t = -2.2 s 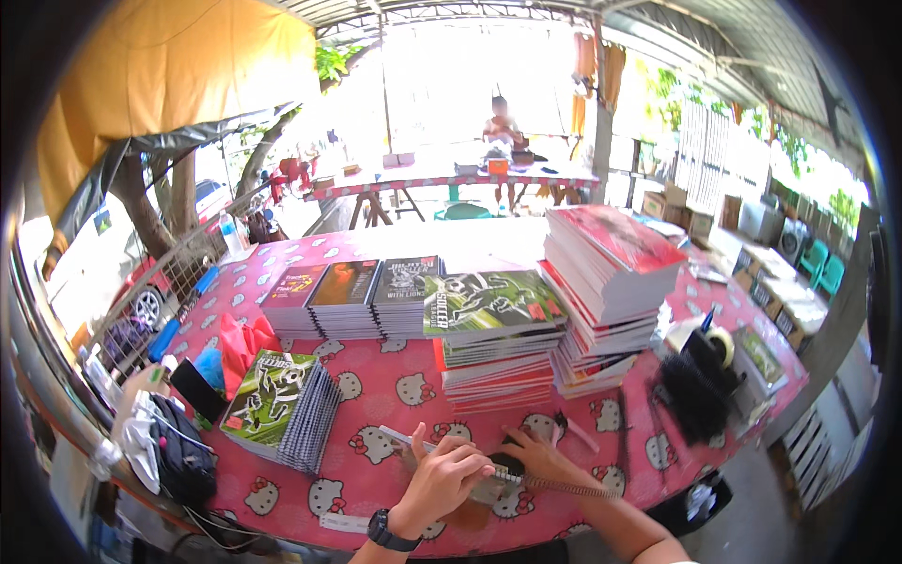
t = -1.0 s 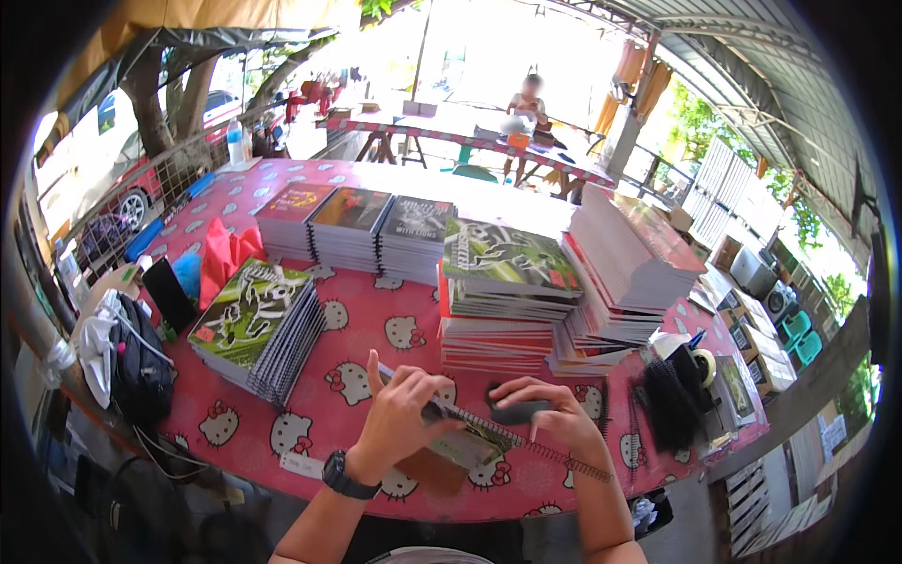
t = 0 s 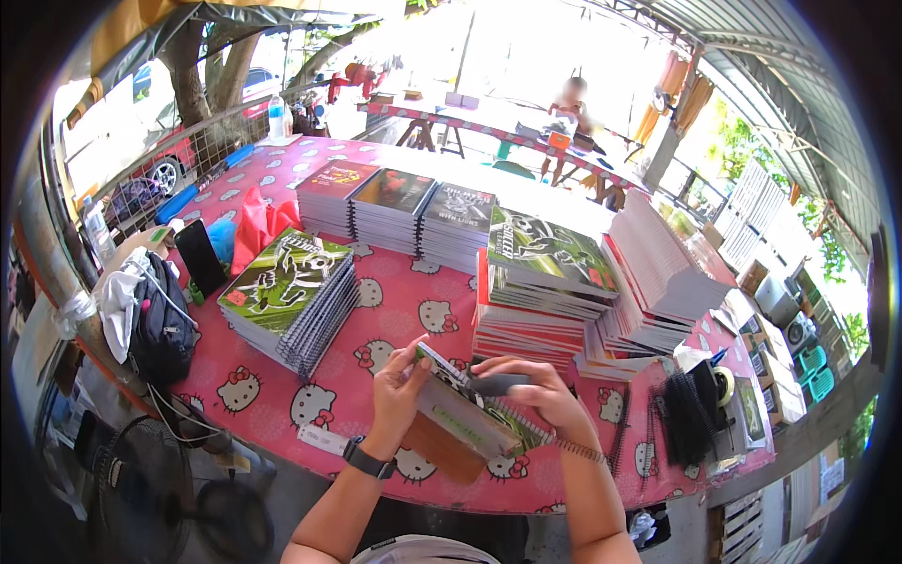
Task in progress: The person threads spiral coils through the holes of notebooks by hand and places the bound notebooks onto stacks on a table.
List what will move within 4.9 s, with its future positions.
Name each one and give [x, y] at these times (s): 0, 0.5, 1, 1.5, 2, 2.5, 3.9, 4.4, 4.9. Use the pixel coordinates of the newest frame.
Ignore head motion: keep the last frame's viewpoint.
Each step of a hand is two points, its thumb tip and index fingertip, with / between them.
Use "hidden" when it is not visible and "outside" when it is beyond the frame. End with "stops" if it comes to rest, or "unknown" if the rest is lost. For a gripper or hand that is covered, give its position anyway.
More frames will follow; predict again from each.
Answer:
green soccer notebook: [476, 406] [488, 407] [491, 400] [534, 440] [537, 449] [352, 236] [290, 278] stops
green soccer notebook: [550, 251] [550, 251] [550, 251] [550, 251] [550, 251] [550, 251] [550, 251] [552, 249] [513, 236]
black spiral coil: [521, 422] [513, 407] [499, 392] [516, 399] [530, 403] [316, 169] [322, 293] stops
black rubber pad: [496, 382] [478, 358] [479, 353] [494, 367] [510, 380] [524, 393] stops
left hand: [430, 360]/[424, 335] [438, 361]/[437, 339] [430, 358]/[433, 339] [532, 403]/[546, 385] [552, 413]/[550, 400] [239, 242]/[251, 240] [222, 291]/[215, 284] [504, 233]/[481, 228] [447, 251]/[434, 220]
right hand: [505, 385]/[489, 373] [494, 367]/[480, 355] [488, 369]/[482, 352] [541, 420]/[558, 396] [552, 416]/[566, 412] [634, 392]/[641, 384] [586, 422]/[591, 414] [584, 422]/[589, 413] [580, 417]/[585, 405]

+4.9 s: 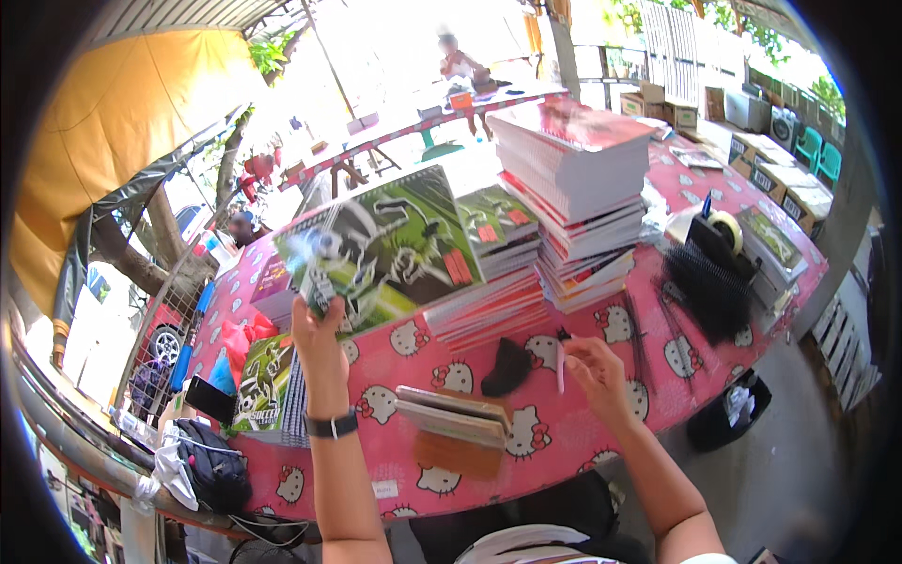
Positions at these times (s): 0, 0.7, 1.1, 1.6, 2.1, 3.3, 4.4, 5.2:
green soccer notebook: [381, 254] [423, 403] [432, 406] [447, 403] [423, 401] stops
black spiral coil: [637, 338] [637, 338] [634, 318] [656, 342] [529, 394] [544, 433] [555, 427] [560, 426]
left hand: [346, 299]/[326, 280] [382, 407]/[368, 385] [363, 380]/[372, 371] [438, 402]/[388, 362] [509, 416]/[499, 390] [504, 423]/[498, 412] [501, 415]/[498, 405] [502, 417]/[497, 405]
right hand: [567, 364]/[568, 349] [547, 413]/[545, 402] [631, 329]/[641, 316] [655, 324]/[659, 312] [539, 406]/[526, 386] [556, 357]/[561, 350] [612, 342]/[626, 345] [622, 339]/[636, 340]

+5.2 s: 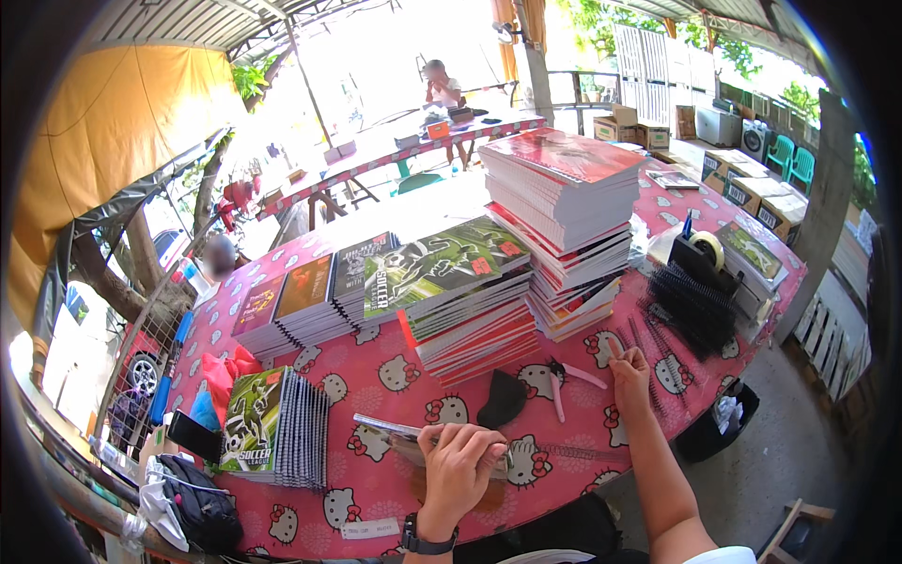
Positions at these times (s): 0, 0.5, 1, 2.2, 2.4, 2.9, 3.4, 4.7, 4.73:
green soccer notebook: [420, 436] [420, 436] [420, 436] [424, 437] [422, 436] [418, 439] [418, 435] [440, 435] [441, 429]
black rubber pad: [503, 399] [503, 399] [503, 399] [503, 399] [503, 399] [503, 399] [503, 399] [528, 420] [524, 424]
left hand: [506, 447]/[500, 435] [501, 446]/[496, 436] [505, 449]/[496, 438] [496, 449]/[493, 439] [503, 448]/[495, 441] [502, 453]/[496, 442] [509, 448]/[501, 437] [489, 442]/[472, 427] [493, 444]/[476, 426]
right hand: [614, 362]/[627, 362] [616, 354]/[627, 360] [616, 368]/[632, 329] [615, 372]/[625, 326] [615, 372]/[622, 328] [611, 378]/[611, 334] [614, 380]/[612, 336] [521, 393]/[498, 395] [520, 392]/[496, 394]

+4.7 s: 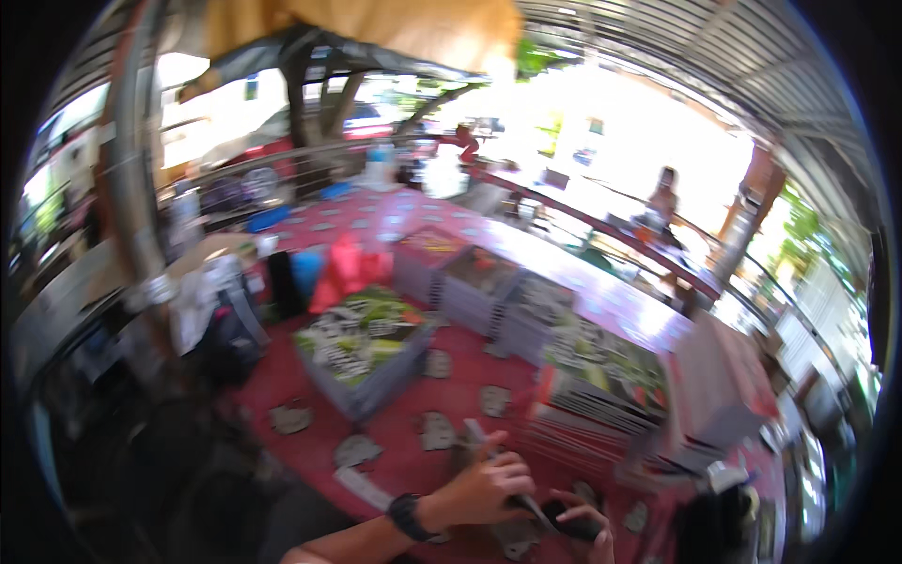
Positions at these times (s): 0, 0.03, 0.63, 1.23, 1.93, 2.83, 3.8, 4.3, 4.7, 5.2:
green soccer notebook: [507, 479] [511, 476] [504, 435] [510, 437] [509, 468] [522, 486] [529, 499] [545, 529] [556, 520] [467, 289]
black spiral coil: hidden hidden hidden hidden hidden [549, 504] [537, 497] [551, 494] [543, 419] [529, 326]
black rubber pad: [571, 520] [568, 521] hidden hidden [532, 467] [543, 460] [525, 461] hidden hidden hidden
left hand: [535, 513]/[537, 494] [533, 516]/[539, 496] [524, 485]/[537, 464] [519, 481]/[531, 438] [489, 452]/[458, 386] [488, 447]/[492, 416] [493, 457]/[504, 432] [550, 497]/[558, 488] [563, 485]/[558, 472] [370, 351]/[364, 320]
right hand: [594, 501]/[570, 488] [597, 501]/[572, 486] [539, 475]/[526, 453] [539, 468]/[525, 449] [543, 472]/[527, 467] [536, 463]/[522, 450] [528, 476]/[534, 448] [553, 499]/[572, 496] [574, 481]/[572, 469] [552, 240]/[545, 221]

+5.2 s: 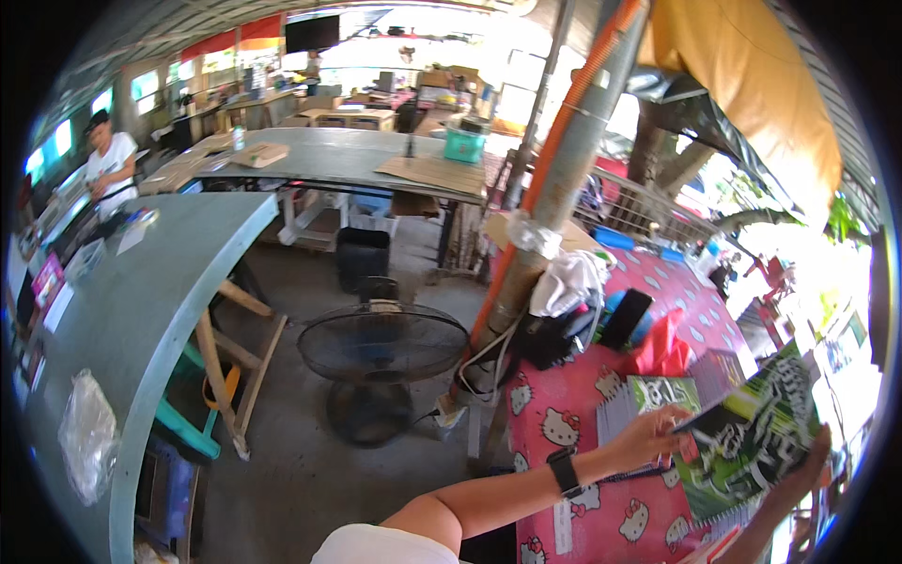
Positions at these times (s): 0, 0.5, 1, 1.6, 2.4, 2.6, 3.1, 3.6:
green soccer notebook: [747, 437] [672, 416] [643, 394] [682, 425] stops
black spiral coil: [754, 496] [697, 463] [645, 432] [686, 462] stops
left hand: [687, 442]/[690, 411] [642, 386]/[646, 374] [618, 355]/[625, 357] [557, 522]/[559, 519] outside outside outside outside
right hand: [814, 446]/[818, 426] [704, 433]/[707, 426] [704, 411]/[695, 417] [587, 560]/[586, 558] outside outside outside outside

